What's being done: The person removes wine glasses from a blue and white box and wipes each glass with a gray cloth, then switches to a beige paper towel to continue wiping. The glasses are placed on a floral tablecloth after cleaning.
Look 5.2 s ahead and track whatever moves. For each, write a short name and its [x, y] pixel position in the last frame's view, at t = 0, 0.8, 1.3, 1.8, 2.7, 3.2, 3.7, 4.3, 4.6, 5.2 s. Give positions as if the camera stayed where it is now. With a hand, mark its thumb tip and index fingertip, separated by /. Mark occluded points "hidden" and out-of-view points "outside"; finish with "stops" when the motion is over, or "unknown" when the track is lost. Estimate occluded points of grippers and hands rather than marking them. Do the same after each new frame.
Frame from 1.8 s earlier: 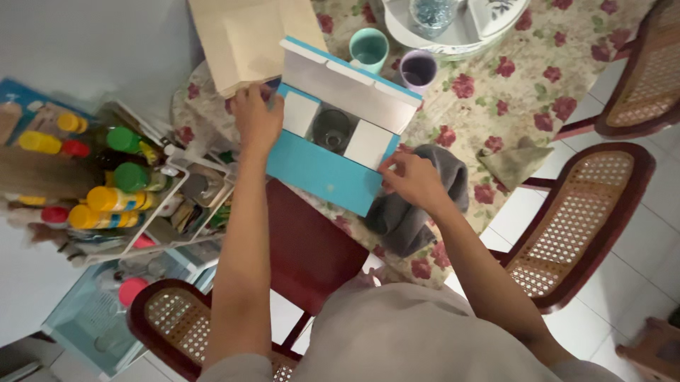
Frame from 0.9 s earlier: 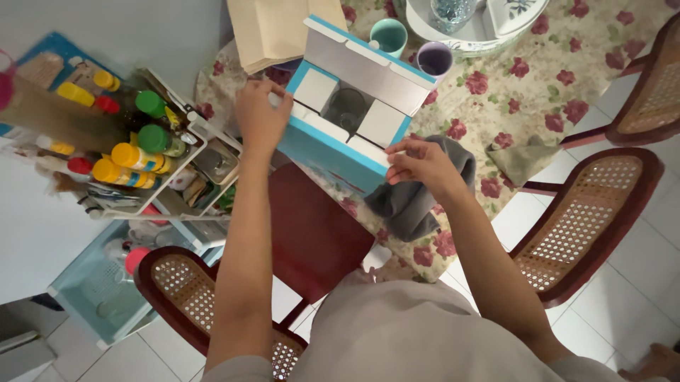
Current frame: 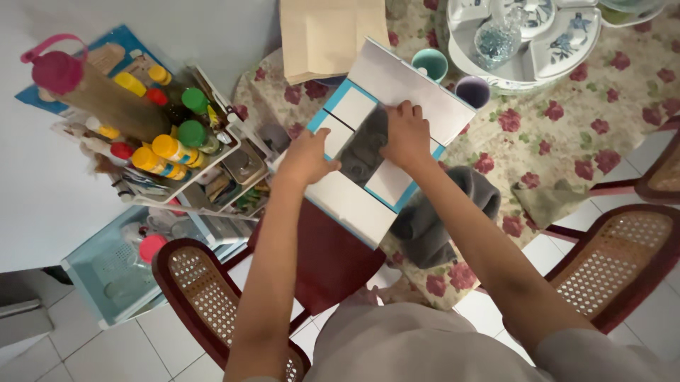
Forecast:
gray cloth: [438, 221] [438, 221] [438, 221] [438, 221] [578, 183] [575, 172] [586, 181] [628, 186] [580, 229] [634, 174]
clear wine glass: [377, 127] [384, 110] [440, 68] [509, 162] [568, 164] [577, 167] [581, 158] [589, 159] [580, 185] [596, 192]
left hand: [336, 167]/[326, 130] [357, 140]/[333, 133] [442, 124]/[402, 60] [536, 192]/[498, 143] [568, 210]/[539, 161] [584, 204]/[540, 156] [591, 190]/[550, 153] [609, 194]/[561, 154] [570, 180]/[577, 171] [582, 179]/[568, 168]
right hand: [385, 150]/[387, 110] [386, 136]/[389, 91] [444, 93]/[471, 20] [512, 174]/[525, 173] [605, 221]/[617, 169] [612, 230]/[625, 180] [657, 197]/[617, 171] [675, 207]/[661, 166] outside/[621, 169] outside/[675, 163]

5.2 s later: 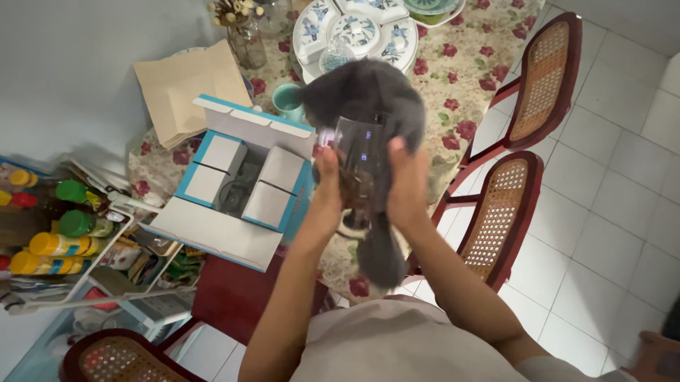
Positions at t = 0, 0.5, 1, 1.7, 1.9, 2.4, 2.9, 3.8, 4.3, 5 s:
gray cloth: [377, 138] [386, 190] [364, 170] [367, 220] [358, 232] [377, 167] [376, 220] [370, 243] stops
clear wine glass: [358, 161] [359, 181] [313, 129] [338, 167] [357, 168] [320, 157] [342, 145] [392, 101] [391, 108] [382, 111]
left hand: [324, 157]/[344, 150] [367, 196]/[355, 148] [328, 150]/[311, 132] [368, 192]/[318, 151] [385, 200]/[330, 143] [359, 164]/[312, 162] [371, 159]/[323, 145] [364, 121]/[361, 116] [243, 190]/[239, 157] [231, 220]/[231, 182]
right hand: [410, 134]/[396, 121] [415, 138]/[386, 131] [351, 206]/[346, 181] [383, 169]/[363, 166] [358, 183]/[357, 171] [362, 178]/[377, 156] [372, 202]/[376, 196] [376, 112]/[402, 80] [374, 121]/[406, 88] [240, 206]/[241, 187]

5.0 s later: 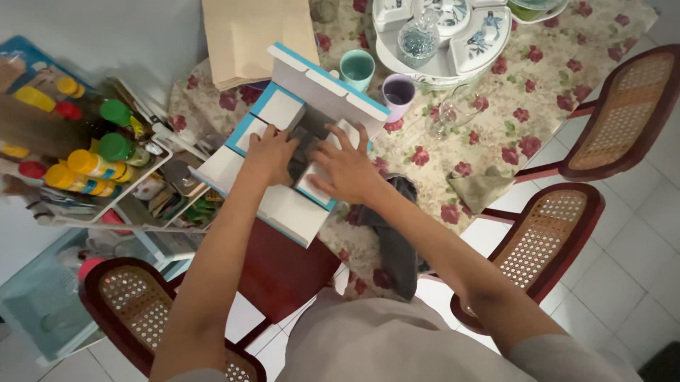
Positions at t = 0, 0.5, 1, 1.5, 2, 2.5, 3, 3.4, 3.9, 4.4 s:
blue and white cardboard box: [297, 149] [297, 149] [305, 167] [340, 162] stops
gray cloth: [391, 239] [391, 239] [391, 239] [391, 239] [425, 201] [431, 187] [432, 197] [434, 206] [445, 208] [460, 195]
clear wine glass: [296, 161] [294, 146] [317, 121] [384, 146] [371, 140] [417, 160] [420, 150] [418, 154] [436, 165] [441, 166]
left hand: [285, 182]/[294, 143] [291, 175]/[294, 119] [321, 153]/[301, 47] [407, 156]/[388, 136] [382, 137]/[371, 131] [441, 180]/[403, 153] [462, 174]/[421, 144] [440, 165]/[418, 148] [427, 153]/[432, 147] [444, 153]/[433, 150]
right hand: [309, 176]/[314, 156] [315, 178]/[319, 160] [329, 170]/[335, 124] [432, 169]/[429, 178] [471, 184]/[462, 182] [478, 159]/[460, 145] [485, 165]/[470, 160] [494, 159]/[475, 140] [513, 144]/[477, 141] [529, 120]/[473, 117]

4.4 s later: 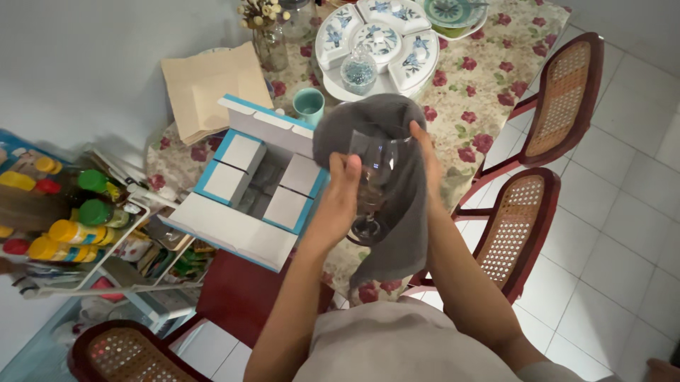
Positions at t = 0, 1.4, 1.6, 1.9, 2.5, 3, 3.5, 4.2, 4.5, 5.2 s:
blue and white cardboard box: [257, 185] [257, 185] [257, 185] [257, 185] [257, 185] [257, 185] [257, 185] [257, 185] [244, 175] [230, 178]
gray cloth: [395, 196] [385, 196] [386, 208] [370, 199] [370, 241] [373, 240] [364, 271] stops
clear wine glass: [375, 175] [367, 154] [371, 161] [347, 132] [318, 139] [362, 148] [350, 163] [380, 148] [375, 150] [368, 143]
left hand: [351, 161]/[353, 161] [394, 178]/[339, 149] [398, 187]/[346, 144] [379, 153]/[318, 122] [333, 170]/[308, 114] [393, 174]/[331, 140] [378, 181]/[326, 151] [276, 175]/[262, 174] [280, 185]/[267, 191] [325, 203]/[328, 212]
right hand: [419, 119]/[380, 126] [415, 143]/[388, 137] [416, 138]/[389, 134] [369, 179]/[359, 177] [375, 177]/[356, 177] [371, 188]/[358, 183] [374, 208]/[373, 174] [362, 164]/[387, 134] [357, 162]/[383, 135] [324, 184]/[325, 172]

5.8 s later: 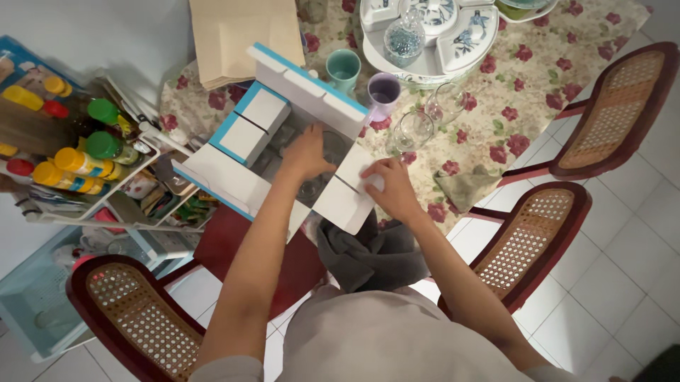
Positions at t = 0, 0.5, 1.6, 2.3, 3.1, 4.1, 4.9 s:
gray cloth: [370, 255] [370, 255] [432, 219] [421, 209] [432, 206] [437, 210] [410, 217]
clear wine glass: [330, 150] [313, 128] [443, 159] [433, 151] [457, 160] [446, 159] [420, 148]
left hand: [332, 170]/[319, 125] [324, 146]/[299, 96] [448, 168]/[417, 129] [447, 152]/[412, 115] [438, 145]/[422, 118] [472, 181]/[406, 121] [434, 155]/[399, 104]
right hand: [368, 189]/[365, 177] [406, 157]/[393, 152] [453, 196]/[470, 168] [444, 178]/[477, 149] [440, 196]/[478, 131] [411, 213]/[475, 136] [400, 220]/[416, 151]

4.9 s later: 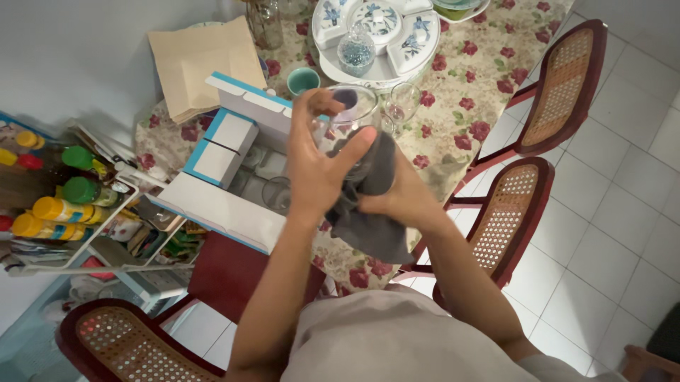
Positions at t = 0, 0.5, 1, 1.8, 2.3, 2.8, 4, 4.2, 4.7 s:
blue and white cardboard box: [253, 164] [253, 164] [253, 164] [253, 164] [253, 164] [253, 164] [240, 169] [234, 170] [217, 172]
gray cloth: [372, 202] [413, 161] [380, 194] [364, 254] stops
clear wine glass: [348, 125] [313, 129] [324, 122] [332, 133] [390, 152] [369, 176] [354, 171] stops
clear wine glass: [277, 194] [277, 194] [277, 194] [277, 194] [277, 194] [277, 191] [207, 167] [184, 174] [242, 185]
left hand: [370, 135]/[332, 95] [278, 119]/[292, 95] [336, 133]/[291, 99] [353, 150]/[318, 99] [396, 175]/[379, 113] [281, 215]/[280, 164] [235, 190]/[187, 114] [218, 193]/[141, 122] [259, 186]/[247, 143]
right hand: [358, 203]/[363, 139] [412, 155]/[411, 129] [405, 151]/[383, 150] [364, 228]/[374, 188] [378, 174]/[382, 159] [366, 188]/[366, 175] [318, 195]/[316, 175] [301, 195]/[295, 178] [326, 197]/[329, 193]

